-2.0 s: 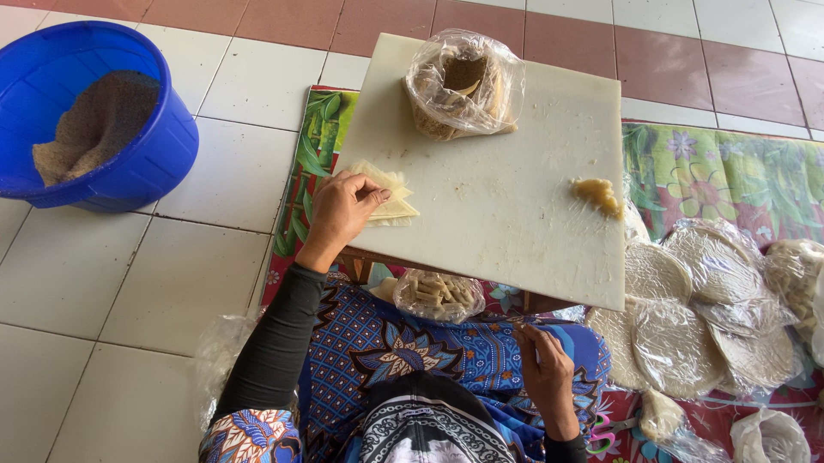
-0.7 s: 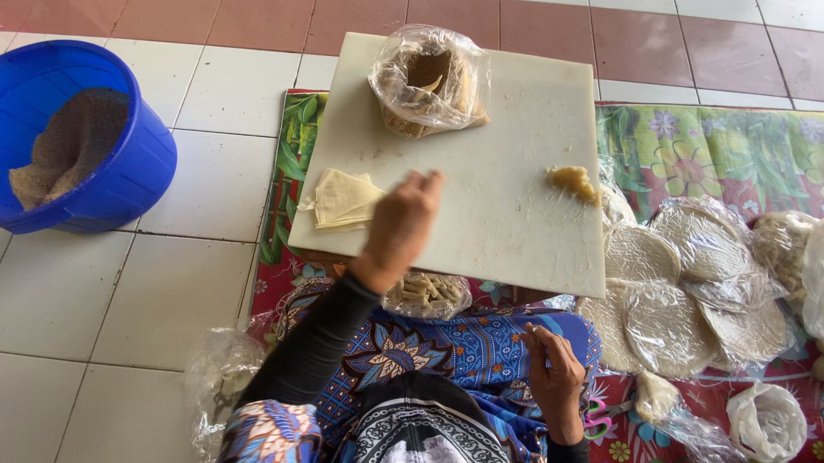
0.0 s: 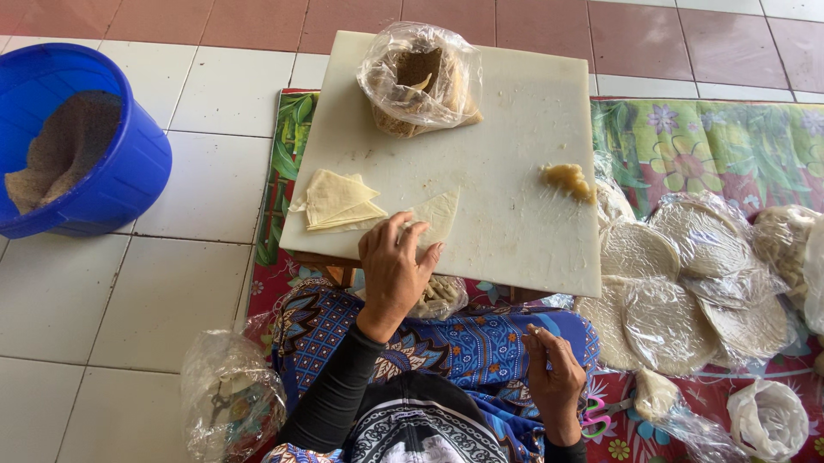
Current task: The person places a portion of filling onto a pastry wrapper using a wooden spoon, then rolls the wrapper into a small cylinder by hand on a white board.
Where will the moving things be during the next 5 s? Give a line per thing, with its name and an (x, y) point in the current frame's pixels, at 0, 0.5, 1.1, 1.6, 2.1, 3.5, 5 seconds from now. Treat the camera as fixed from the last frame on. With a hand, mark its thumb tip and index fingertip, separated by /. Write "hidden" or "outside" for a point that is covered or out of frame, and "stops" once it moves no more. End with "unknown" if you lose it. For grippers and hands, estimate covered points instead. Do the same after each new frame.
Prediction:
triangular pastry wrapper: (434, 217) (476, 198) (448, 236) (503, 185) (457, 221) stops
wooden spoon: (418, 85) (418, 85) (418, 85) (418, 85) (418, 85) (418, 85) (453, 85)
left hand: (439, 247)/(422, 225) (475, 184)/(472, 167) (435, 238)/(432, 234) (489, 167)/(493, 161) (445, 235)/(437, 228) (437, 225)/(430, 201) (432, 221)/(428, 218)
right hand: (531, 338)/(537, 332) (535, 338)/(538, 331) (581, 218)/(568, 190) (580, 215)/(567, 189) (562, 220)/(541, 213) (486, 161)/(473, 138) (492, 85)/(489, 78)

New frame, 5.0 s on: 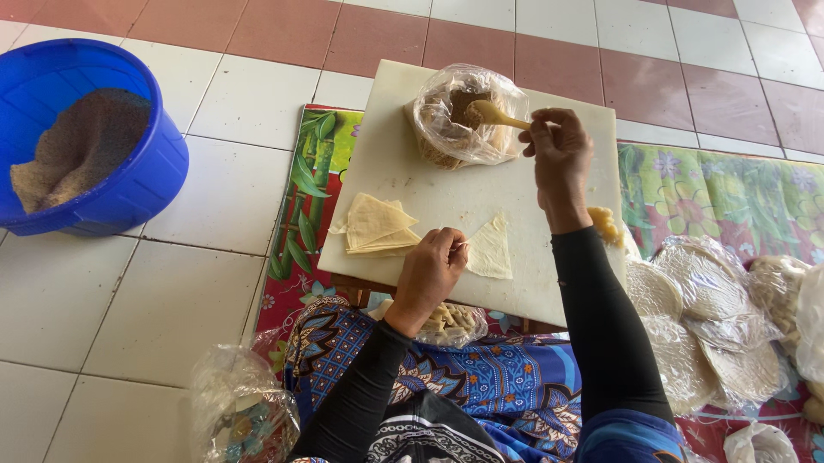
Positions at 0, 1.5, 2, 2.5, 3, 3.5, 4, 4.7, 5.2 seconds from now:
triangular pastry wrapper: (488, 250) (490, 247) (490, 246) (489, 243) (492, 242) (490, 238) (490, 241) (495, 235) (495, 234)
wooden spoon: (500, 117) (533, 217) (473, 121) stops
left hand: (466, 246)/(461, 242) (469, 243)/(467, 234) (471, 246)/(472, 232) (466, 244)/(463, 222) (476, 250)/(476, 219) (476, 252)/(478, 226) (481, 264)/(482, 250) (481, 242)/(484, 230) (484, 243)/(485, 235)
right hand: (535, 121)/(533, 114) (574, 230)/(578, 214) (474, 131)/(500, 80) (511, 281)/(518, 269) (507, 264)/(509, 256) (489, 263)/(497, 247) (491, 273)/(490, 258) (498, 249)/(498, 244) (492, 255)/(494, 246)

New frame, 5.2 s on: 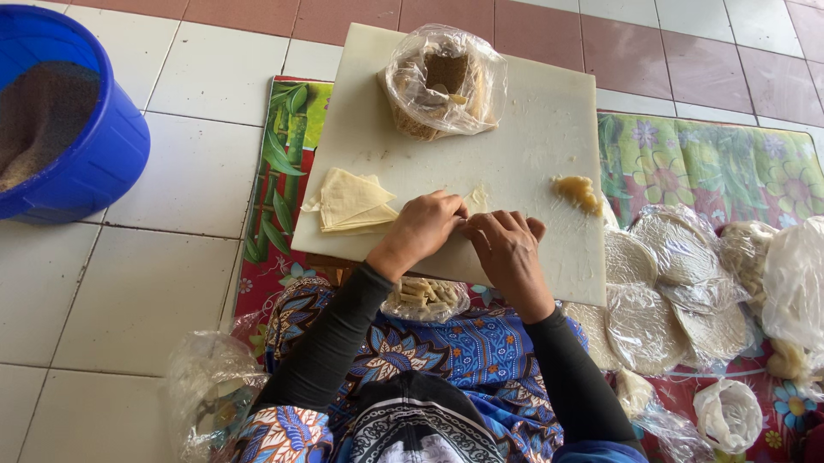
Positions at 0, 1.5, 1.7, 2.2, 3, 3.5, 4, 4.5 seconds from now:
triangular pastry wrapper: (472, 210) (471, 205) (473, 202) (471, 200) (461, 183) (463, 172) (481, 162) hidden
left hand: (461, 219)/(462, 211) (459, 207)/(461, 202) (462, 209)/(461, 201) (462, 201)/(456, 198) (450, 171)/(441, 156) (450, 175)/(445, 162) (448, 174)/(445, 165) (342, 190)/(325, 172)
right hand: (470, 231)/(471, 222) (471, 216)/(472, 208) (472, 218)/(472, 213) (475, 210)/(474, 208) (492, 209)/(479, 178) (499, 206)/(476, 177) (487, 166)/(484, 154) (438, 312)/(429, 298)

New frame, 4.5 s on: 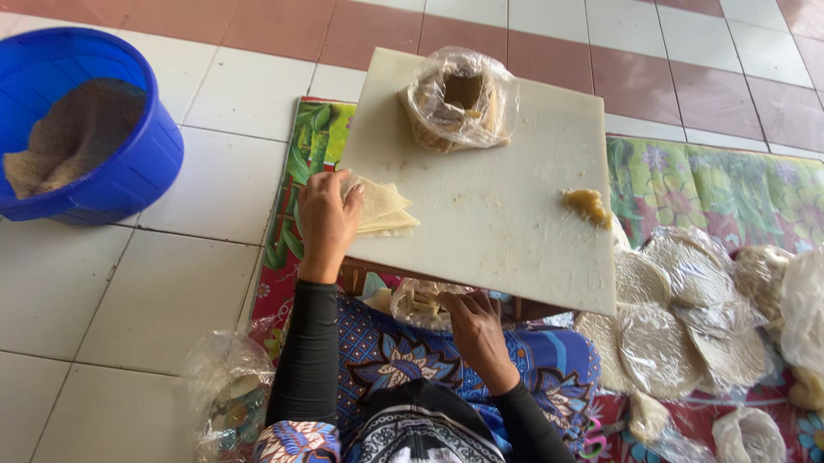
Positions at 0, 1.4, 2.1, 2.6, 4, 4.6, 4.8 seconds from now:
triangular pastry wrapper: (379, 203) (383, 191) (377, 190) (380, 191) (390, 189) (378, 185) (379, 190)
left hand: (363, 188)/(349, 171) (359, 177)/(354, 162) (351, 174)/(341, 171) (355, 176)/(342, 177) (371, 171)/(361, 168) (358, 165)/(344, 150) (360, 172)/(365, 162)
right hand: (451, 309)/(443, 295) (602, 314)/(604, 306) (598, 313)/(598, 306) (594, 310)/(594, 303) (590, 302)/(588, 297) stops

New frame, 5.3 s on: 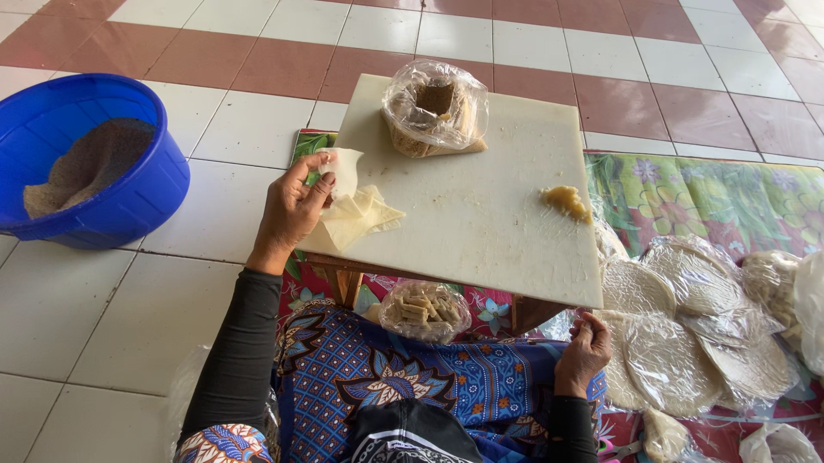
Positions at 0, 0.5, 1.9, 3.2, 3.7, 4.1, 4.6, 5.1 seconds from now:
triangular pastry wrapper: (340, 172) (334, 134) (456, 227) (463, 230) stops
left hand: (333, 176)/(333, 159) (325, 126)/(311, 93) (432, 228)/(443, 214) (456, 253)/(450, 242) stops
right hand: (586, 321)/(584, 315) (588, 322)/(585, 316) (587, 326)/(584, 320) (585, 240)/(568, 212) (581, 231)/(566, 210) (575, 226)/(553, 221) (573, 233)/(546, 215) (506, 223)/(472, 205)

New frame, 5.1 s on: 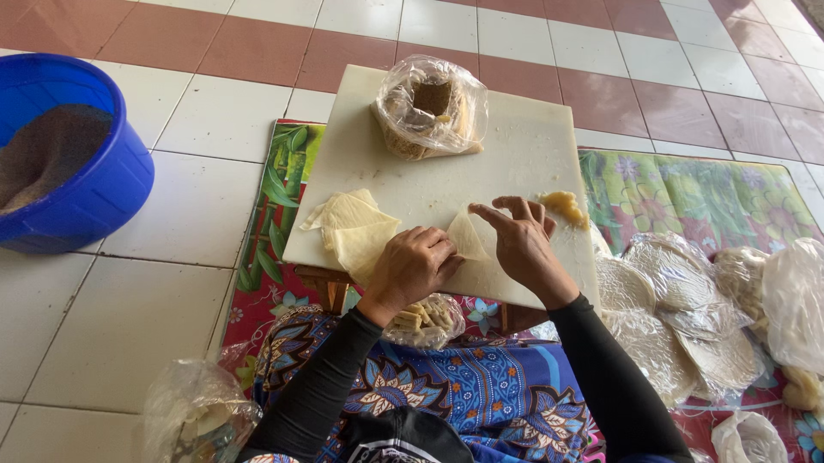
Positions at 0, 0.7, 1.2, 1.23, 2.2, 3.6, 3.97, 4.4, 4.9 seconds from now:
wooden spoon: hidden hidden hidden hidden hidden (451, 113) (458, 105) (467, 109) (488, 236)
left hand: (463, 261)/(449, 253) (461, 257)/(446, 253) (460, 258)/(445, 255) (460, 258)/(444, 254) (461, 260)/(446, 252) (446, 253)/(443, 244) (442, 251)/(441, 242) (441, 252)/(441, 242) (432, 253)/(438, 233)
right hand: (507, 229)/(473, 210) (500, 225)/(460, 210) (495, 235)/(454, 217) (494, 236)/(455, 218) (520, 240)/(483, 230) (486, 108)/(472, 104) (493, 106)/(481, 101) (509, 114)/(498, 107) (530, 237)/(520, 231)

